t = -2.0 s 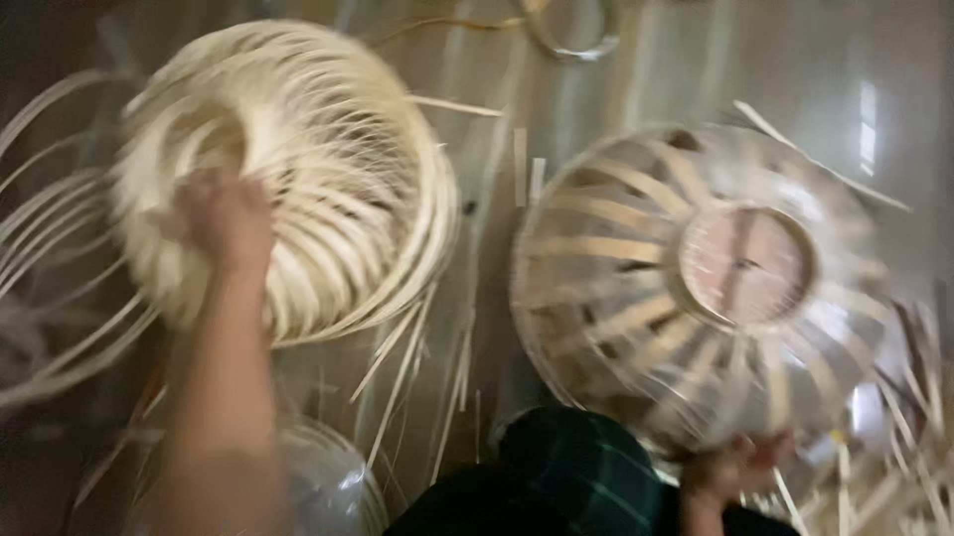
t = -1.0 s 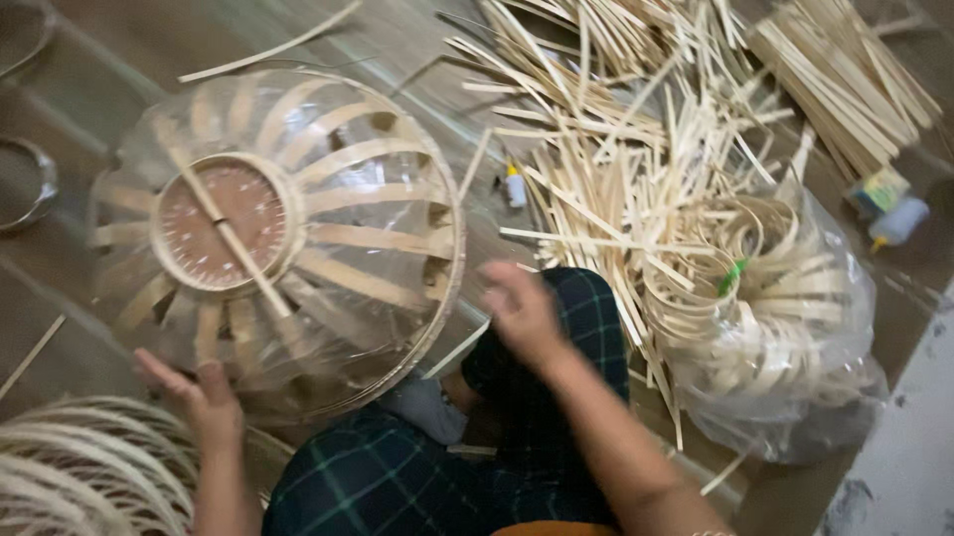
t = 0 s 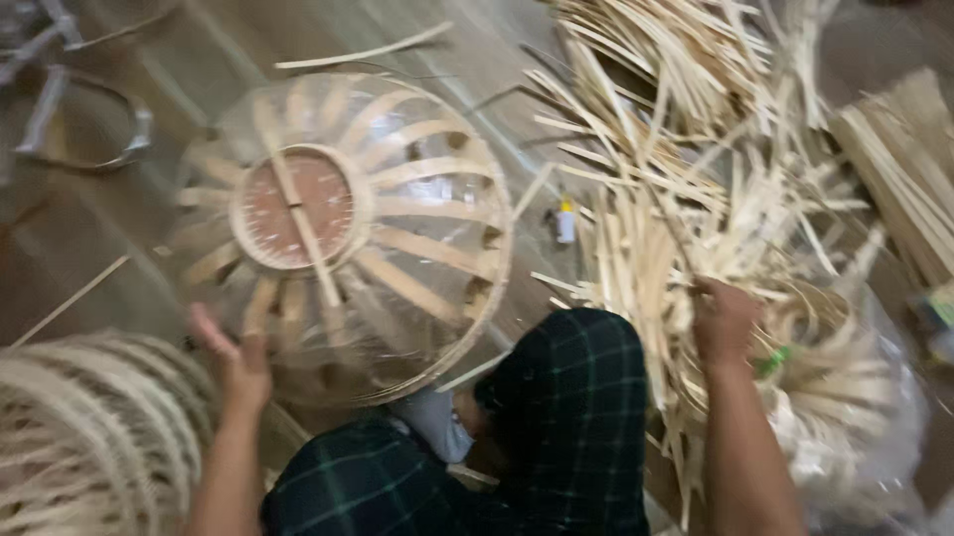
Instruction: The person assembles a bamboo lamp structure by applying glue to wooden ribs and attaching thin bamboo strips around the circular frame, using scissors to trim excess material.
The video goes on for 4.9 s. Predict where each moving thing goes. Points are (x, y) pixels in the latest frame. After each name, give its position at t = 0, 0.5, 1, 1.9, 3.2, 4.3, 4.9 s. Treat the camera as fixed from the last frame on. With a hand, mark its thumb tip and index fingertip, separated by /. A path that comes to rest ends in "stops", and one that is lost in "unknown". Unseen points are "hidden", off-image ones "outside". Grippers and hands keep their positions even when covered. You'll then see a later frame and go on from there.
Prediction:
plastic-covered ribbed dome frame: (340, 238) (306, 258) (276, 270) (250, 280) stops
thin bamboo strip: (678, 238) (526, 306) (403, 303) (386, 324) (396, 326) (393, 313) (395, 310)
thin bamboo strip: hidden hidden (401, 282) (419, 242) (411, 290) (407, 282) (410, 280)
left hand: (255, 333)/(198, 306) (265, 336)/(207, 317) (343, 340)/(310, 304) (357, 344)/(313, 299) (347, 343)/(310, 296) stops
right hand: (695, 289)/(694, 282) (556, 335)/(554, 326) (457, 335)/(462, 322) (479, 310)/(479, 302) (442, 286)/(430, 275) (435, 285)/(422, 275) (433, 280)/(419, 272)

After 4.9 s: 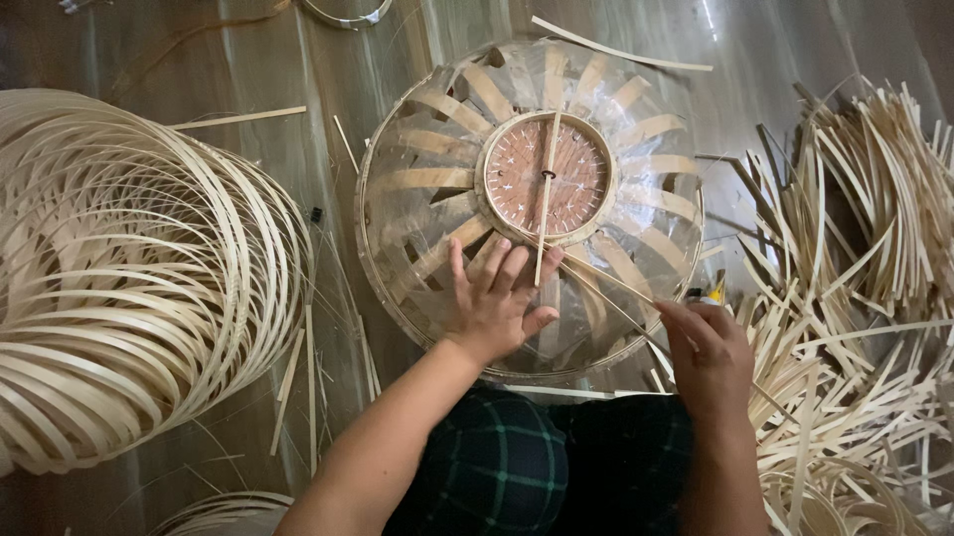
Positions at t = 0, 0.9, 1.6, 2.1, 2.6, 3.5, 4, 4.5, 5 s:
white glue bottle with yellow cap: (715, 295) (730, 315) hidden hidden (916, 391) (595, 293) (591, 289) (608, 296) (601, 294)
thin bamboo strip: (629, 323) (634, 325) (627, 314) (640, 328) (677, 359) (709, 392) stops
thin bamboo strip: (656, 305) (668, 319) (651, 303) (671, 315) (702, 334) (709, 337) (697, 331) stops
left hand: (559, 314)/(554, 253) (567, 317)/(557, 254) (583, 326)/(581, 266) (580, 329)/(579, 266) (572, 317)/(569, 260) (582, 314)/(566, 264) stops
right hand: (665, 315)/(660, 300) (687, 332)/(699, 301) (680, 291)/(694, 269) (716, 302)/(729, 279) (848, 350)/(875, 320) (571, 309)/(599, 275) (567, 300)/(594, 271) (585, 305)/(611, 281) (581, 303)/(610, 279)

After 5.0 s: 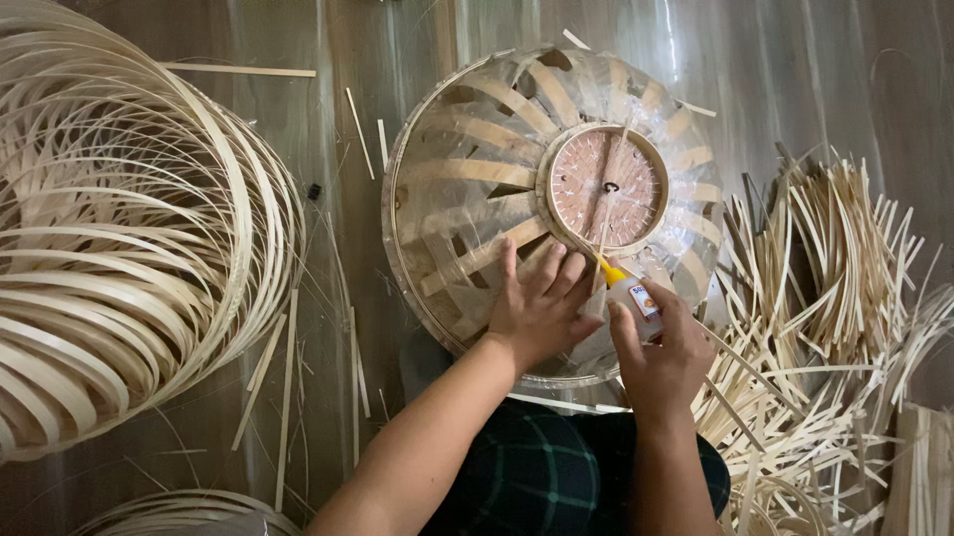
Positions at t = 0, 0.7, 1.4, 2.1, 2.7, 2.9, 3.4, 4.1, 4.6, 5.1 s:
white glue bottle with yellow cap: (634, 299) (657, 203) (662, 187) stops
black binder clip: hidden hidden hidden hidden hidden hidden hidden (580, 252) (582, 243) (600, 225)
thin bamboo strip: (715, 393) (731, 420) (692, 370) (662, 360) (705, 371) (704, 369) (689, 365) hidden hidden hidden
thin bamboo strip: (718, 342) (732, 369) (708, 349) (694, 343) (716, 347) (712, 341) (705, 339) hidden hidden hidden
left hand: (601, 319)/(593, 266) (598, 335)/(601, 289) (594, 321)/(599, 269) (601, 333)/(595, 275) (607, 329)/(613, 278) (604, 327)/(610, 276) (596, 325)/(612, 273) (601, 328)/(591, 281) (603, 331)/(597, 280) (605, 326)/(612, 272)
right hand: (615, 305)/(646, 286) (641, 215)/(677, 192) (840, 452)/(851, 446) (591, 355)/(592, 344) (641, 447)/(637, 443) (638, 465)/(637, 460) (726, 479)/(730, 468) (591, 253)/(595, 250) (595, 239)/(597, 234) (624, 300)/(643, 264)

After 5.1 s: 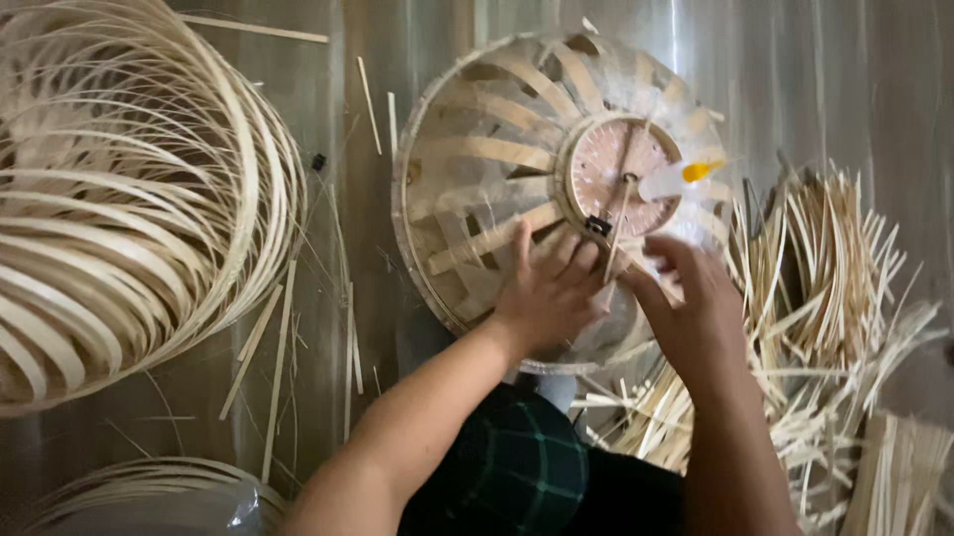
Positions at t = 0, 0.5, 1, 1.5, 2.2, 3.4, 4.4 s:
thin bamboo strip: hidden (655, 309) (638, 345) (663, 283) (605, 293) (606, 307) (602, 313)
thin bamboo strip: hidden hidden (698, 294) (698, 294) (698, 294) (708, 293) (611, 325)
left hand: (605, 307)/(616, 253) (616, 289)/(636, 247) (484, 290)/(494, 253) (443, 286)/(424, 256) (445, 285)/(432, 254) (450, 292)/(438, 267) (461, 308)/(450, 280)
right hand: (629, 279)/(651, 244) (643, 463)/(660, 424) (620, 463)/(614, 429) (548, 348)/(548, 334) (497, 319)/(480, 302) (660, 305)/(687, 286) (537, 340)/(541, 336)

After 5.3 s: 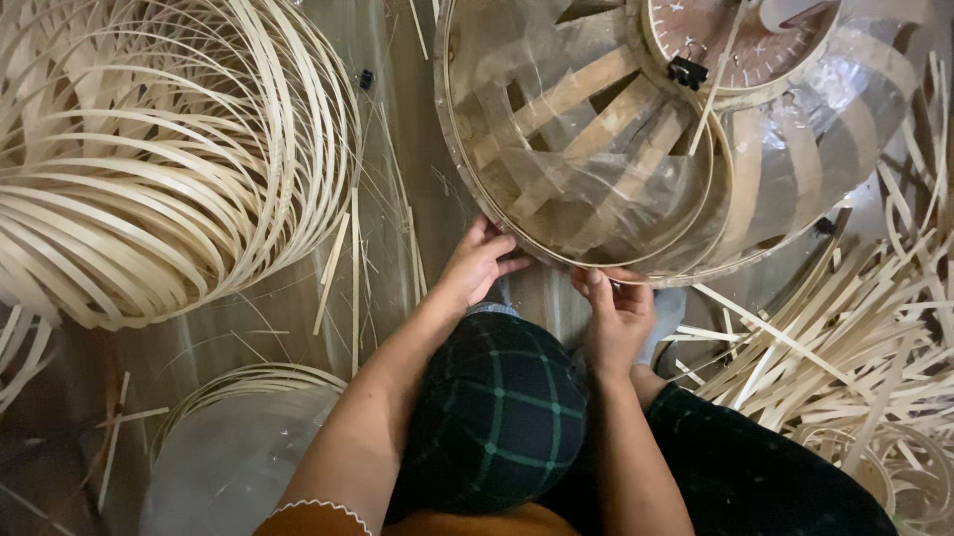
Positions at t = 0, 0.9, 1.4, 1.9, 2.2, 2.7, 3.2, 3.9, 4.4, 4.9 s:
plastic-covered ribbed dome frame: (674, 82) (694, 83) (666, 89) (641, 101) stops
thin bamboo strip: (656, 249) (522, 201) stops
thin bamboo strip: (689, 266) (525, 233) stops
thin bamboo strip: hidden hidden hidden (809, 358) (801, 354) (834, 334) (890, 338) (708, 232) (689, 263) (699, 296)
thin bamboo strip: hidden hidden hidden hidden hidden hidden hidden hidden (712, 200) (728, 225)
left hand: (511, 240)/(504, 204) (508, 232)/(474, 186) (486, 137)/(458, 104) (482, 112)/(452, 60) (455, 220)/(414, 175) (462, 257)/(429, 218) (567, 278)/(595, 246) (670, 256)/(680, 186) (660, 242)/(684, 187) (656, 244)/(684, 190)
right hand: (599, 276)/(606, 272) (808, 270)/(823, 260) (675, 290)/(669, 283) (737, 326)/(732, 321) (749, 332)/(753, 324) (842, 321)/(852, 318) (876, 365)/(880, 345) (701, 237)/(714, 225) (705, 269)/(713, 250) (747, 270)/(755, 241)

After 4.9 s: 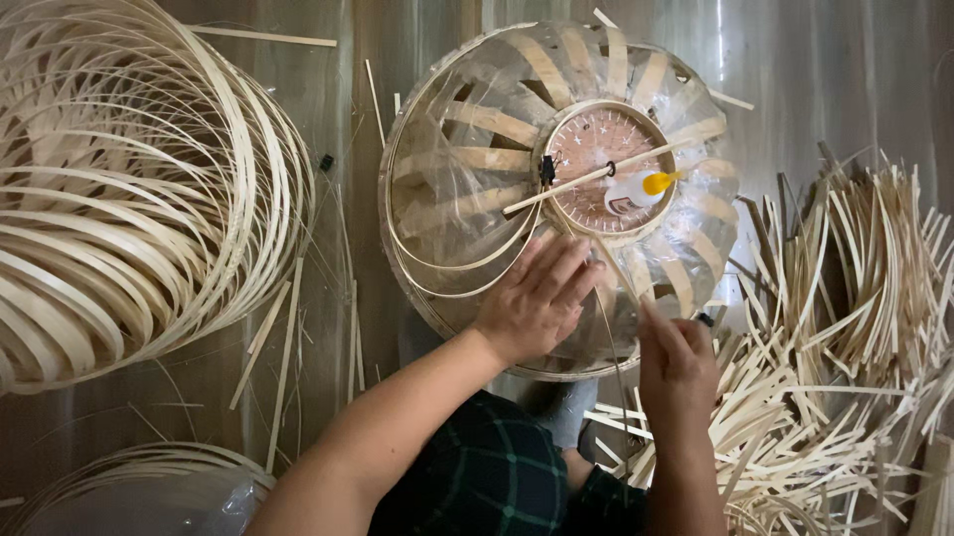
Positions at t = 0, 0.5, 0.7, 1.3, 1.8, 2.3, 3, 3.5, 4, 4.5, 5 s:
white glue bottle with yellow cap: (638, 192) (638, 192) (638, 192) (638, 192) (687, 205) (604, 279) (600, 268) (616, 282) (615, 279) (670, 189) (657, 197)
thin bamboo strip: (613, 345) (609, 340) (608, 340) (608, 345) (603, 354) (604, 378) (608, 395) (605, 361) (604, 361) (619, 372) (622, 341)
thin bamboo strip: (629, 290) (619, 282) (616, 281) (620, 289) (630, 313) hidden hidden hidden hidden (636, 304) (663, 320)
right hand: (644, 327)/(648, 304) (636, 309)/(632, 285) (632, 305)/(625, 278) (631, 277)/(649, 248) (642, 202)/(669, 192) (585, 285)/(618, 264) (583, 274)/(614, 258) (598, 287)/(633, 271) (600, 285)/(630, 269) (644, 216)/(685, 189) (699, 250)/(742, 227)

